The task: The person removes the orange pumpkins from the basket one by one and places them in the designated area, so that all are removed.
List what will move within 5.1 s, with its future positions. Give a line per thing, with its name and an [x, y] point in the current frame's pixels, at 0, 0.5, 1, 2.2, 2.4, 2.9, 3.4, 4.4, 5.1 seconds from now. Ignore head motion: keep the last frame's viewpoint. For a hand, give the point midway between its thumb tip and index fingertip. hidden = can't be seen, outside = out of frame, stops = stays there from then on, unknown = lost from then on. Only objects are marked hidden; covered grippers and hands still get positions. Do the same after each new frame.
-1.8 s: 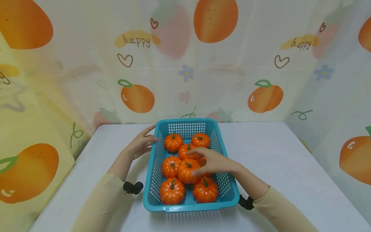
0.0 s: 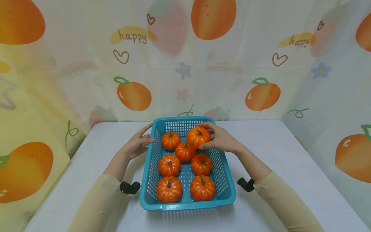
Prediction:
small orange pumpkin: [198, 138] [215, 123] [229, 118] [233, 130] stops
right hand: [195, 136] [211, 121] [226, 115] [232, 127] [231, 127] [231, 127] [233, 123] [209, 97] [174, 114]

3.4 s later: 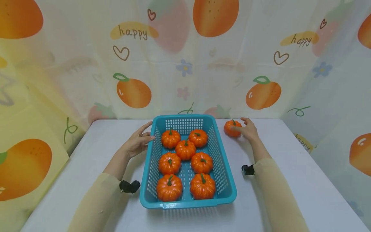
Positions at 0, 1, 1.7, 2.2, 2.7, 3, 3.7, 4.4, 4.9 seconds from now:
small orange pumpkin: [170, 139] [170, 139] [170, 139] [170, 139] [170, 139] [170, 140] [171, 139] [175, 130] [182, 117]
right hand: [233, 122] [210, 95] [174, 112] [169, 124] [165, 130] [165, 134] [167, 135] [169, 125] [176, 113]

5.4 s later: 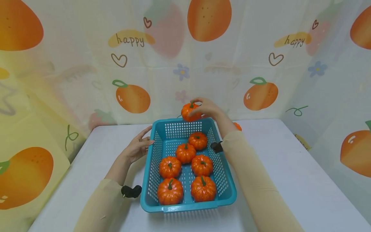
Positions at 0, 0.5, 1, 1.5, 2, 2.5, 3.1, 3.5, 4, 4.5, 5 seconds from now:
small orange pumpkin: [191, 112] [212, 107] [233, 110] [248, 118] [251, 126] stops
right hand: [186, 108] [208, 103] [232, 106] [246, 114] [250, 122] [251, 126] [254, 125] [256, 120] [251, 107] [229, 105] [206, 113]

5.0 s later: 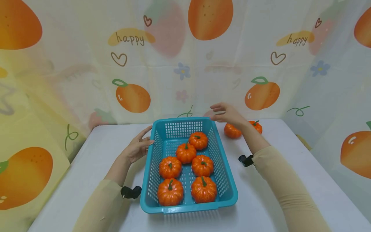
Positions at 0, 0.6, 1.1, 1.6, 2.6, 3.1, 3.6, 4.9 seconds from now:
small orange pumpkin: [186, 154] [186, 154] [186, 154] [186, 154] [186, 153] [185, 150] [189, 142] [218, 113]
right hand: [207, 113] [188, 127] [182, 138] [179, 144] [181, 152] [180, 149] [182, 141] [214, 111]

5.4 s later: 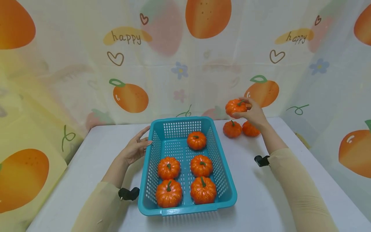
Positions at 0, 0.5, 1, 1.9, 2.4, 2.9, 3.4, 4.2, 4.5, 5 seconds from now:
small orange pumpkin: [236, 108] [256, 106] [268, 112] [272, 129] [270, 129] stops
right hand: [232, 105] [252, 102] [267, 108] [272, 125] [270, 126] [269, 125] [270, 124] [260, 103] [245, 98] [219, 94]

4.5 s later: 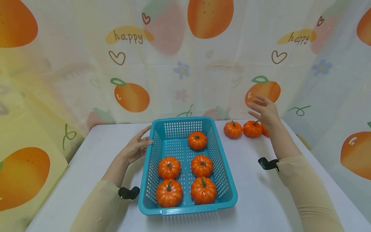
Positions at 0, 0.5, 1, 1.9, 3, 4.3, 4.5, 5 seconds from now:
small orange pumpkin: [169, 168] [169, 168] [169, 168] [169, 168] [169, 168] [169, 156] [170, 151] [183, 133]
right hand: [247, 98] [220, 94] [190, 96] [156, 134] [163, 165] [164, 152] [166, 147] [180, 129]

